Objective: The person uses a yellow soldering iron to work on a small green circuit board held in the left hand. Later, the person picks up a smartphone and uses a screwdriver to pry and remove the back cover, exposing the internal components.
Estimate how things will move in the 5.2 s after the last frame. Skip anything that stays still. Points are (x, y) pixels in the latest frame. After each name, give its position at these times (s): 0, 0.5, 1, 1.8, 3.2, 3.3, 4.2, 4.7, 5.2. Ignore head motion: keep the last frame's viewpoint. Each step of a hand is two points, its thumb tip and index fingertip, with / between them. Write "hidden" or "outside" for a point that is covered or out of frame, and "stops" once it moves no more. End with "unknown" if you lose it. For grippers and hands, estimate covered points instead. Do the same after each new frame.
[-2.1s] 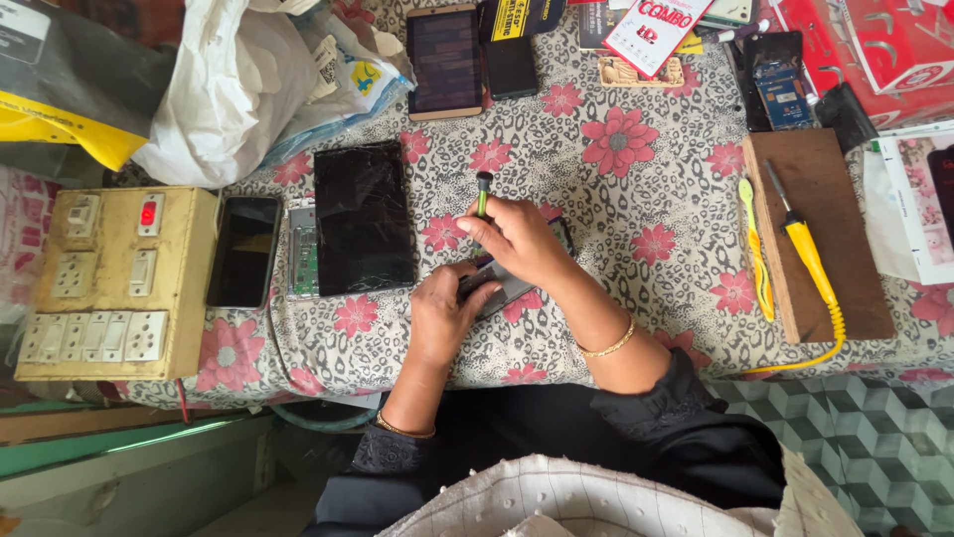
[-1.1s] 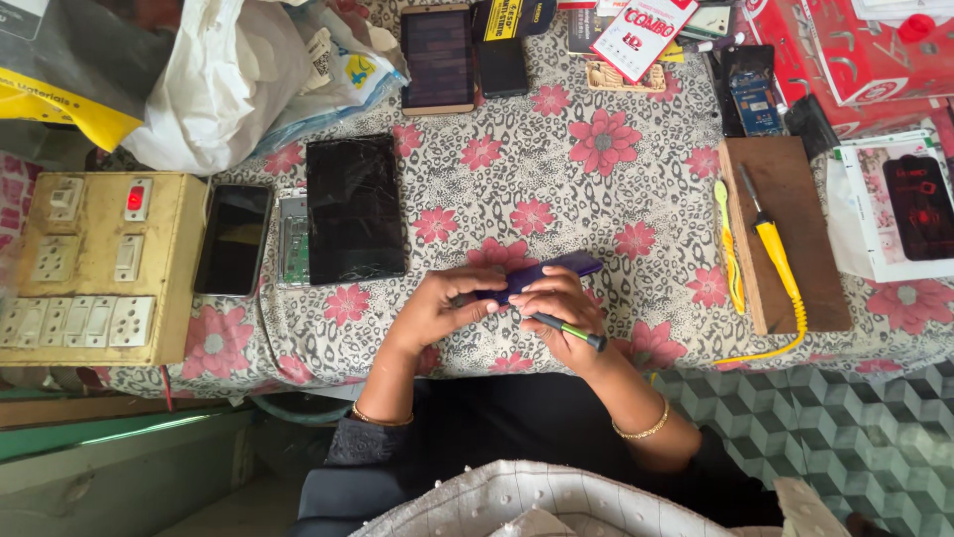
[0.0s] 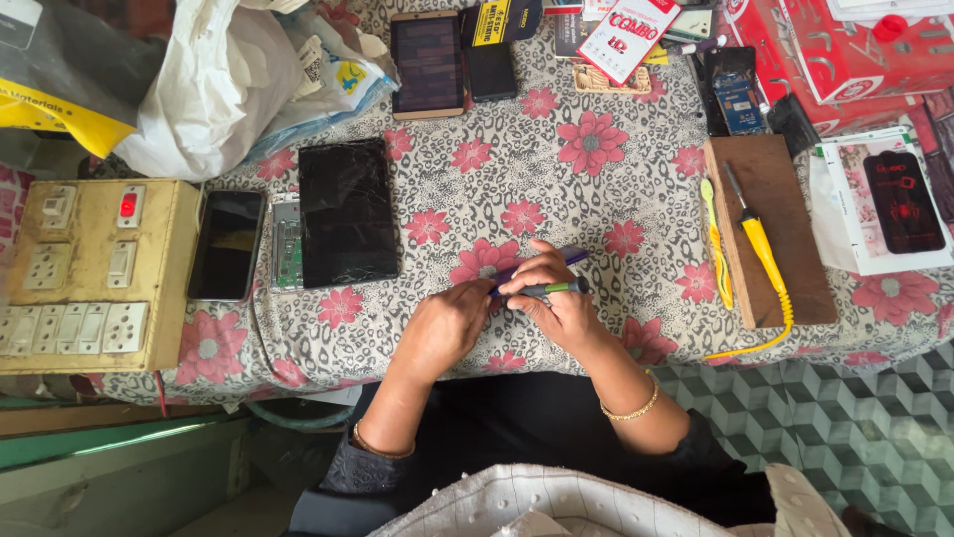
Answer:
blue smartphone frame: (519, 273) (518, 272) (523, 272) (534, 262) (525, 261) (525, 260) (524, 261) (510, 270) (519, 259)
green and black screwdriver: (546, 289) (540, 280) (531, 265) (530, 265) (573, 304) (572, 304) (554, 290) (532, 245) (540, 251)
left hand: (488, 300)/(489, 284) (493, 302)/(486, 291) (493, 301)/(484, 290) (497, 298)/(484, 291) (493, 291)/(486, 278) (494, 291)/(486, 278) (491, 289)/(482, 287) (498, 289)/(489, 277) (501, 283)/(488, 284)
right hand: (509, 305)/(511, 291) (503, 298)/(507, 285) (496, 287)/(506, 278) (493, 286)/(505, 276) (530, 296)/(542, 279) (530, 295)/(542, 279) (518, 283)/(531, 269) (507, 262)/(518, 254) (512, 266)/(523, 258)

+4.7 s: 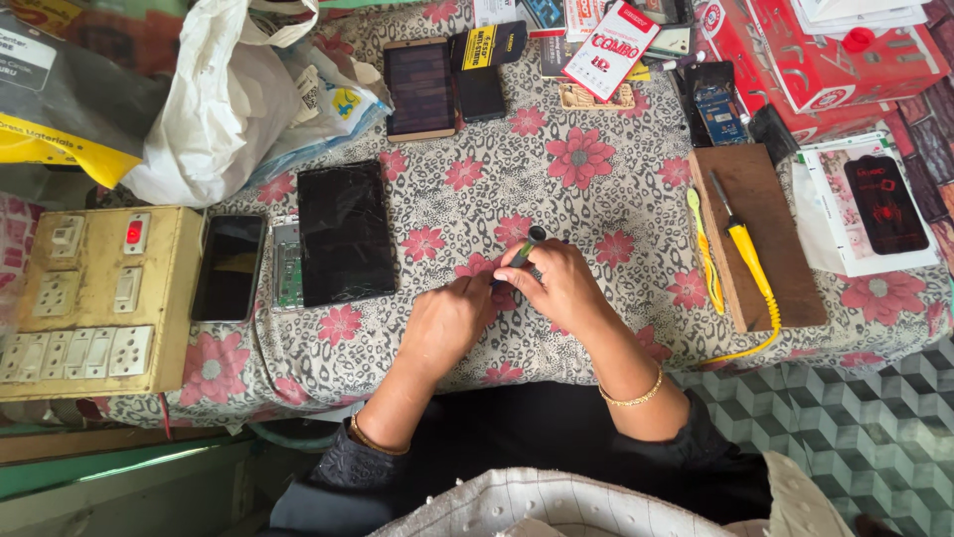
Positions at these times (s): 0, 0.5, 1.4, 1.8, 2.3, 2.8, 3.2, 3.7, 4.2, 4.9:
blue smartphone frame: (501, 282) (509, 270) (513, 272) (512, 277) (517, 274) (504, 273) (459, 245) (481, 232) (486, 244) (509, 220)
green and black screwdriver: (520, 257) (529, 262) (567, 291) (549, 245) (576, 232) (565, 239) (540, 217) (544, 201) (547, 200) (573, 173)
left hand: (490, 300)/(481, 289) (493, 295)/(481, 296) (492, 288)/(481, 295) (492, 290)/(483, 297) (495, 296)/(485, 294) (470, 297)/(462, 283) (460, 204)/(457, 189) (473, 229)/(472, 198) (475, 227)/(480, 198) (474, 201)/(537, 220)
right hand: (497, 273)/(507, 266) (502, 277)/(513, 269) (523, 283)/(534, 270) (521, 265)/(530, 258) (556, 240)/(552, 242) (544, 255)/(547, 247) (520, 238)/(522, 230) (518, 216)/(525, 216) (524, 214)/(531, 218) (546, 186)/(547, 195)

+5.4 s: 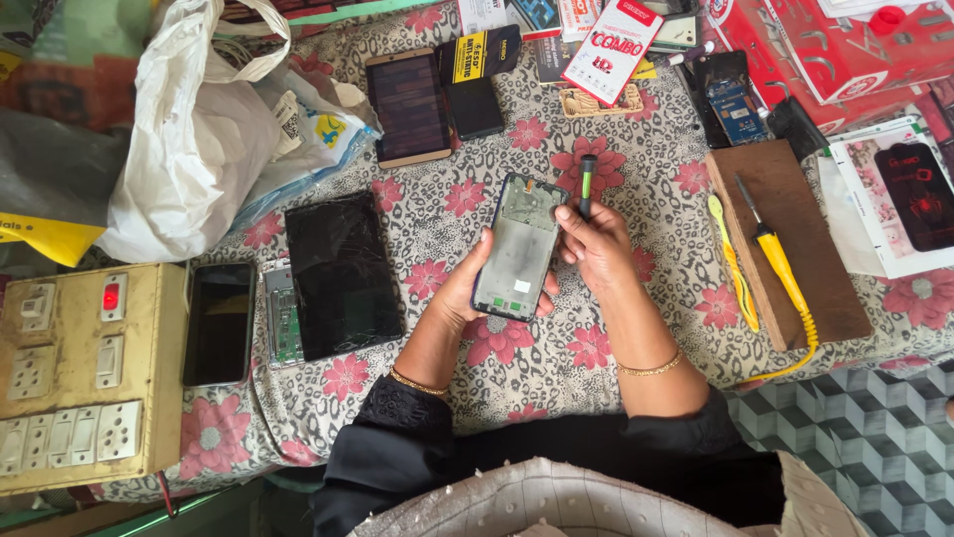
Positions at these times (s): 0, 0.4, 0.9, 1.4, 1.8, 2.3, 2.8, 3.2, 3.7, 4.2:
blue smartphone frame: (519, 248) (507, 242) (494, 235) (473, 218) (474, 219) (470, 217) stops
green and black screwdriver: (586, 192) (621, 191) (636, 222) (542, 288) (535, 287) (534, 284) (533, 295) (535, 284) (534, 290) (537, 278)
left hand: (479, 228)/(549, 247) (444, 233)/(540, 238) (422, 247)/(526, 234) (419, 219)/(505, 211) (421, 220)/(502, 211) (418, 218)/(495, 206) (421, 217)/(490, 207) (413, 216)/(487, 204) stops
right hand: (567, 208)/(565, 219) (617, 190)/(600, 187) (621, 216)/(619, 205) (512, 295)/(511, 281) (506, 293)/(506, 281) (505, 293)/(505, 281) (498, 295)/(504, 288) (502, 290)/(505, 282) (499, 290)/(506, 283) (504, 281)/(506, 269)

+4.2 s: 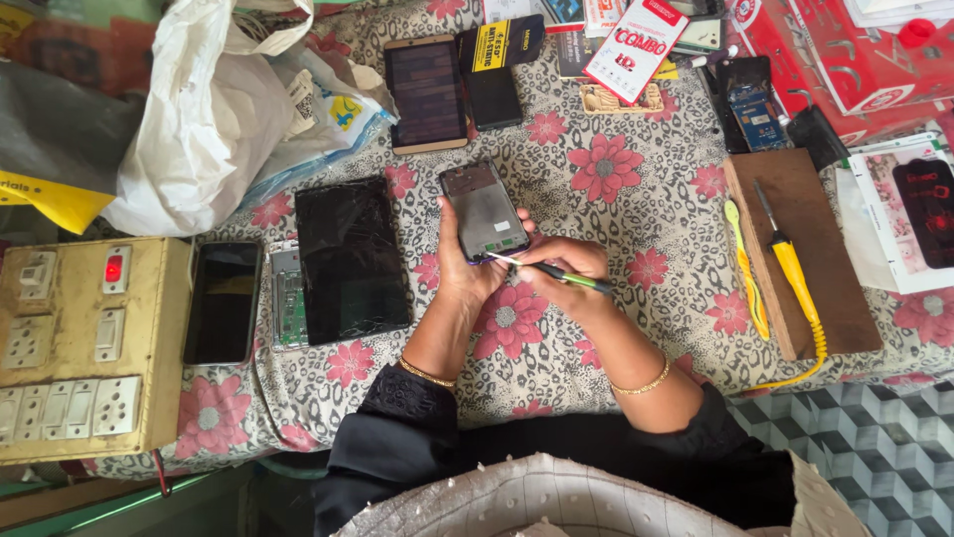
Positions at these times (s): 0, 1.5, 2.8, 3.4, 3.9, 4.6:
blue smartphone frame: (483, 210) (478, 208) (478, 197) (488, 197) (488, 196) (511, 199)
green and black screwdriver: (555, 272) (538, 285) (547, 267) (550, 268) (549, 266) (569, 232)
left hand: (434, 201)/(500, 193) (422, 205)/(495, 191) (425, 210)/(515, 198) (435, 205)/(523, 199) (438, 205)/(521, 196) (496, 205)/(509, 214)
right hand: (521, 273)/(524, 261) (506, 285)/(511, 272) (531, 264)/(526, 255) (528, 267)/(528, 258) (533, 258)/(531, 255) (553, 224)/(544, 231)

